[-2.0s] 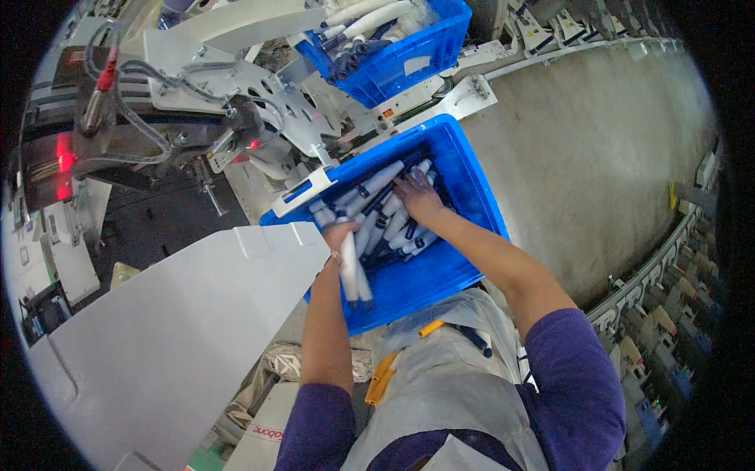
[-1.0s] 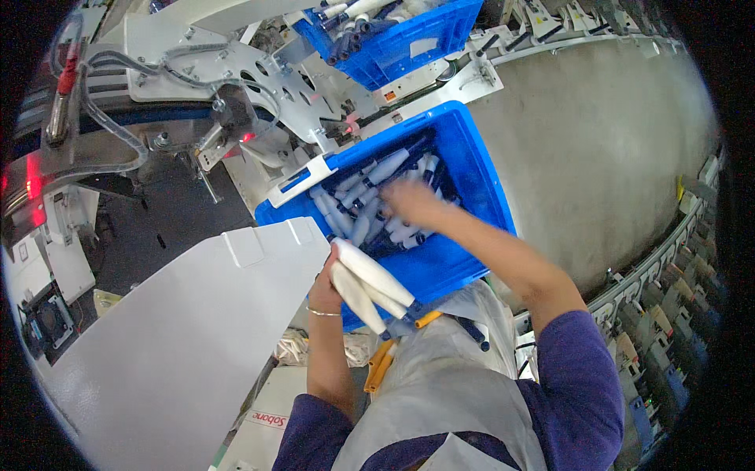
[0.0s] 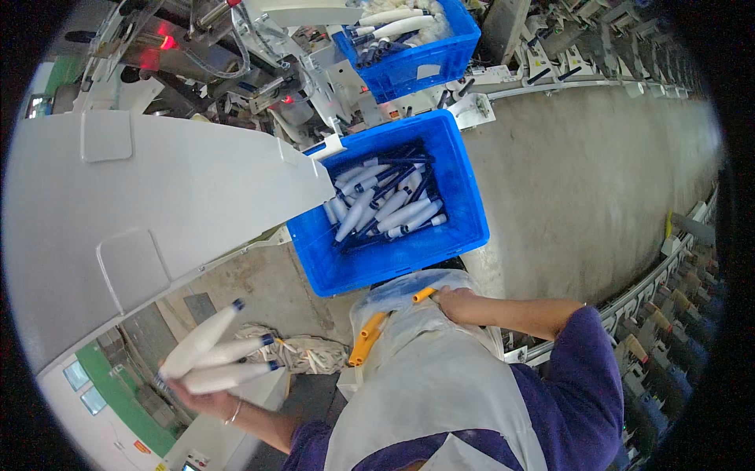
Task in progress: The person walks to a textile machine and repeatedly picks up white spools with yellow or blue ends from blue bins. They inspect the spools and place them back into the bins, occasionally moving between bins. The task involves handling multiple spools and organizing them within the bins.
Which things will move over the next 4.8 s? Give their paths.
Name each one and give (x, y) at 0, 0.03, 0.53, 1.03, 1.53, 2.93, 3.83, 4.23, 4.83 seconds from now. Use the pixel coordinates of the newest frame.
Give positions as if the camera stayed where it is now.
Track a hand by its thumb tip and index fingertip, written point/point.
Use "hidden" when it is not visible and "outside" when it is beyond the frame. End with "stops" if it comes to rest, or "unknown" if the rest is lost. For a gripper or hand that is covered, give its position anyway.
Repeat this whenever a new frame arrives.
bunch of white yarn spools with blue ends: (215, 357) (207, 366) (158, 439) (215, 375) (211, 379) (235, 358) (238, 369) (247, 364) (240, 364)
partly wound spool with navy tube: hidden hidden (397, 214) (474, 263) (446, 304) (420, 304) stops
left hand: (169, 383)/(166, 362) (163, 395)/(160, 373) (148, 465)/(143, 426) (159, 389)/(160, 367) (156, 400)/(154, 376) (206, 369)/(182, 351) (181, 380)/(182, 357) (196, 372)/(186, 354) (177, 373)/(171, 353)
right hand: (451, 309)/(455, 307) (449, 308)/(455, 306) (386, 214)/(382, 207) (457, 284)/(447, 273) (447, 310)/(425, 301) (387, 195)/(383, 187) (341, 177)/(340, 175) (357, 196)/(355, 187) (389, 251)/(383, 240)

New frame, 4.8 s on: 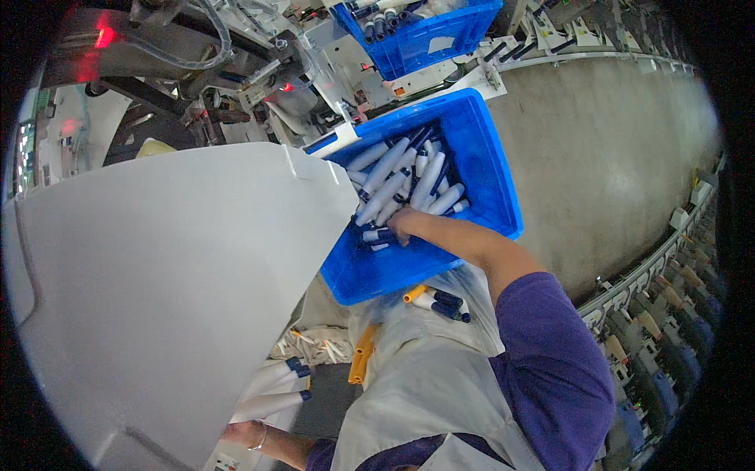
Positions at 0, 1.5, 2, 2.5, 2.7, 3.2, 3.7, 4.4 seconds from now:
bunch of white yarn spools with blue ends: (267, 392) (330, 434) (352, 434) (256, 389) (268, 397) (281, 405) (318, 385) (281, 379)
left hand: (202, 413)/(191, 390) outside/(281, 422) (302, 461)/(303, 434) (196, 401)/(195, 376) (209, 410)/(206, 379) (226, 426)/(213, 389) (252, 408)/(250, 368) (218, 410)/(213, 378)
right hand: (409, 242)/(401, 230) (477, 349)/(470, 349) (506, 358)/(502, 336) (450, 339)/(447, 341) (382, 389)/(368, 360) (494, 347)/(489, 355) (378, 393)/(382, 388) (446, 395)/(432, 374)

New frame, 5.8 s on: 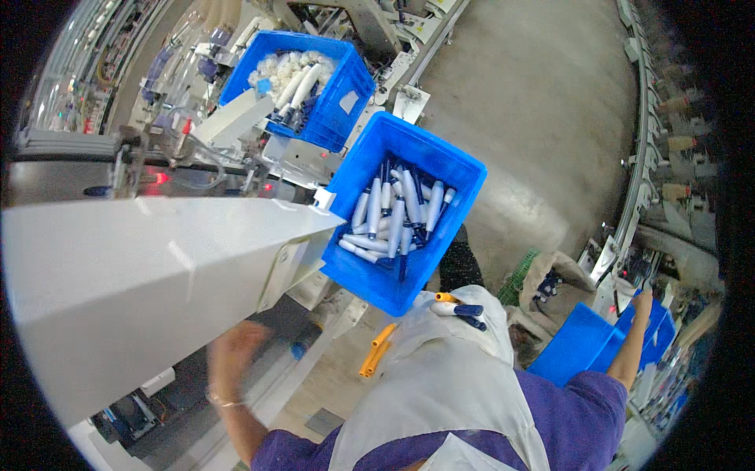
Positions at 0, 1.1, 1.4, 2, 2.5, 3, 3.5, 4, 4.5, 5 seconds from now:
bunch of white yarn spools with blue ends: hidden (388, 230) (383, 217) (379, 302) (360, 364) (347, 437) (314, 420) (308, 403) (331, 394) (347, 361)
full white yarn spool with blue tip: hidden (417, 189) (424, 192) (579, 196) (415, 273) (332, 421) (281, 407) (278, 377) (302, 369) (317, 327)
left hand: (242, 341)/(241, 338) (363, 221)/(374, 218) (356, 216)/(366, 213) (319, 326)/(324, 299) (300, 382)/(298, 340) (299, 460)/(292, 440) (269, 451)/(264, 433) (249, 427)/(241, 401) (273, 418)/(262, 391) (278, 379)/(270, 347)
right hand: (636, 279)/(634, 281) (413, 206)/(411, 205) (435, 201)/(435, 193) (601, 210)/(597, 187) (469, 289)/(439, 245) (343, 393)/(308, 374) (550, 115)/(545, 109) (494, 161)/(481, 161) (382, 256)/(376, 269) (435, 296)/(406, 279)

